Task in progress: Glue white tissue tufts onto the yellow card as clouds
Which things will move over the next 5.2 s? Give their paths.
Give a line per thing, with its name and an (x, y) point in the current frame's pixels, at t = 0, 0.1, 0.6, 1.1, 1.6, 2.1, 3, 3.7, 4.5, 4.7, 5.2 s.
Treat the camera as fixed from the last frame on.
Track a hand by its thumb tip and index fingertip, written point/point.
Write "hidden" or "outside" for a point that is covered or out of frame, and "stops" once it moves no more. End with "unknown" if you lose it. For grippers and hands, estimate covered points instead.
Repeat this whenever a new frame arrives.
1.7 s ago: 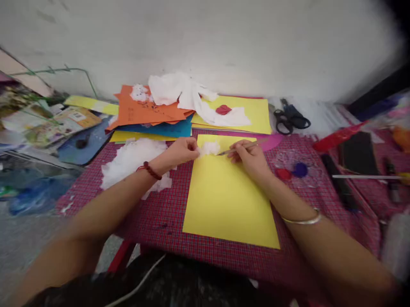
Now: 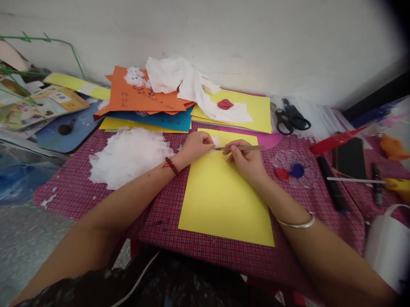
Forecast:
thin wooden craft tool: (241, 148) (239, 149) (233, 154) (248, 144) (248, 144) (242, 146) (241, 145) (256, 143) (228, 154) (251, 145) (248, 143)
small white tissue piece: hidden hidden hidden hidden hidden (182, 133) (203, 146) (216, 146) (209, 145) hidden hidden
left hand: (213, 145)/(211, 147) (211, 138)/(210, 141) (207, 135)/(210, 140) (199, 136)/(202, 135) (159, 138)/(164, 135) (184, 134)/(183, 133) (204, 144)/(205, 146) (210, 146)/(210, 148) (205, 132)/(201, 140) (205, 135)/(202, 142) (169, 134)/(171, 136)
right hand: (229, 144)/(227, 148) (229, 146)/(226, 149) (225, 152)/(218, 151) (239, 139)/(237, 144) (238, 139)/(235, 145) (237, 140)/(235, 146) (230, 141)/(227, 143) (246, 136)/(240, 141) (221, 155)/(215, 153) (240, 140)/(234, 144) (239, 138)/(235, 144)

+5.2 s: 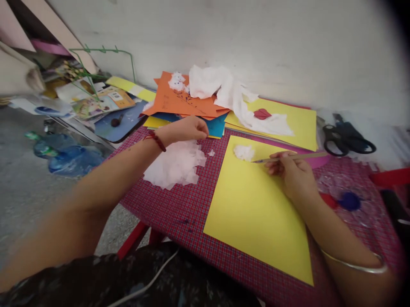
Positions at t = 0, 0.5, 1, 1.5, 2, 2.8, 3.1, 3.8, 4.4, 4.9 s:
thin wooden craft tool: (290, 158) (289, 158) (286, 160) (280, 159) (281, 159) (289, 158) (281, 163) (280, 165) (285, 163) (264, 167)
small white tissue piece: hidden hidden (216, 132) (234, 153) (247, 160) (248, 159) (245, 158) (246, 156) (248, 162) (241, 157)
left hand: (205, 138)/(206, 140) (193, 141)/(194, 143) (216, 130)/(216, 133) (239, 150)/(235, 148) (243, 160)/(244, 162) (243, 160)/(244, 161) (238, 154)/(241, 156) (240, 146)/(245, 148) (227, 145)/(231, 146) (234, 160)/(232, 164)
right hand: (279, 151)/(273, 157) (276, 152)/(272, 158) (279, 153)/(274, 159) (267, 154)/(263, 155) (273, 152)/(268, 155) (279, 152)/(273, 155) (268, 156)/(264, 159) (270, 160)/(262, 159) (273, 156)/(268, 161) (258, 166)/(249, 163)

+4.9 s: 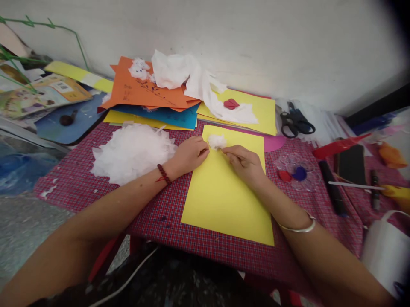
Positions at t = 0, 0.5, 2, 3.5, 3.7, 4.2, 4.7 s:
thin wooden craft tool: (233, 154) (235, 154) (254, 144) (229, 159) (235, 157) (256, 144) (257, 145)
small white tissue piece: hidden hidden (209, 173) (217, 142) (218, 142) hidden hidden
left hand: (207, 151)/(206, 155) (210, 150)/(214, 150) (211, 170)/(213, 173) (216, 144)/(217, 138) (216, 144)/(217, 138) (182, 120)/(183, 124) (176, 129)/(172, 132)
right hand: (228, 155)/(220, 153) (228, 154)/(221, 152) (252, 135)/(242, 143) (226, 158)/(219, 155) (232, 157)/(224, 155) (250, 138)/(245, 143) (247, 139)/(244, 144)

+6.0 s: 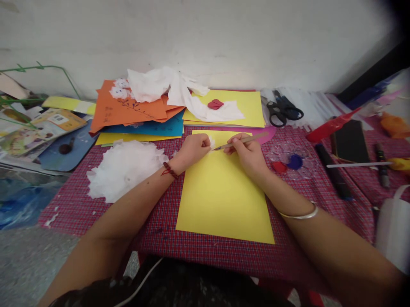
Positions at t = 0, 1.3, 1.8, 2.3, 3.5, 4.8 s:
thin wooden craft tool: (240, 142) (226, 153) (247, 139) (230, 132) (253, 206) (256, 206)
yellow card sheet: (224, 186) (224, 186) (224, 186) (225, 187) (223, 224) (221, 214)
left hand: (207, 148)/(206, 150) (207, 147)/(207, 138) (189, 127)/(192, 131) (199, 136)/(202, 138) (200, 158)/(207, 147) (194, 170)/(202, 163)
right hand: (231, 136)/(230, 143) (223, 153)/(216, 153) (241, 133)/(236, 138) (228, 133)/(225, 131) (257, 212)/(241, 197) (259, 214)/(243, 197)

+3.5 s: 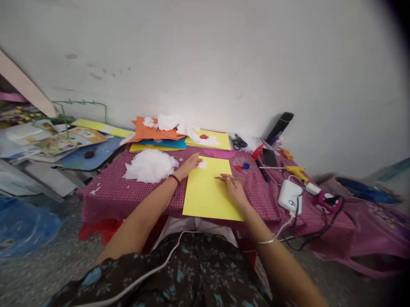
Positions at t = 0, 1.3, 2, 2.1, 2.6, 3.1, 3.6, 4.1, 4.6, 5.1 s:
thin wooden craft tool: (225, 177) (227, 177) (224, 161) (221, 160) (225, 162) (226, 160) (226, 169) (251, 179) (240, 174) (240, 175)
left hand: (199, 157)/(202, 154) (193, 167)/(198, 165) (175, 155)/(179, 153) (176, 154)/(179, 156) (194, 167)/(193, 170) (194, 167)/(192, 170) (194, 168)/(193, 171) (198, 166)/(198, 168) (198, 170)/(198, 174) (193, 159)/(191, 168)
right hand: (226, 176)/(220, 177) (227, 176)/(221, 177) (221, 158)/(220, 161) (221, 159)/(219, 160) (220, 157)/(218, 164) (222, 157)/(220, 163) (223, 171)/(220, 172) (249, 178)/(245, 179) (239, 179)/(235, 178) (240, 177)/(236, 178)

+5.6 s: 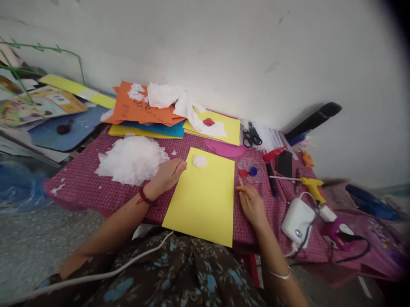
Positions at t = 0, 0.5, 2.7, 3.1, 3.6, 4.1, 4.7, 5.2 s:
thin wooden craft tool: (243, 189) (242, 189) (236, 200) stops
yellow hot glue gun: (313, 186) (313, 186) hidden (234, 192) (240, 186) (246, 181) (244, 173) hidden
left hand: (186, 163)/(183, 173) (195, 185)/(189, 189) (203, 210)/(211, 202) (191, 204)/(199, 198) (192, 199)/(197, 198) stops

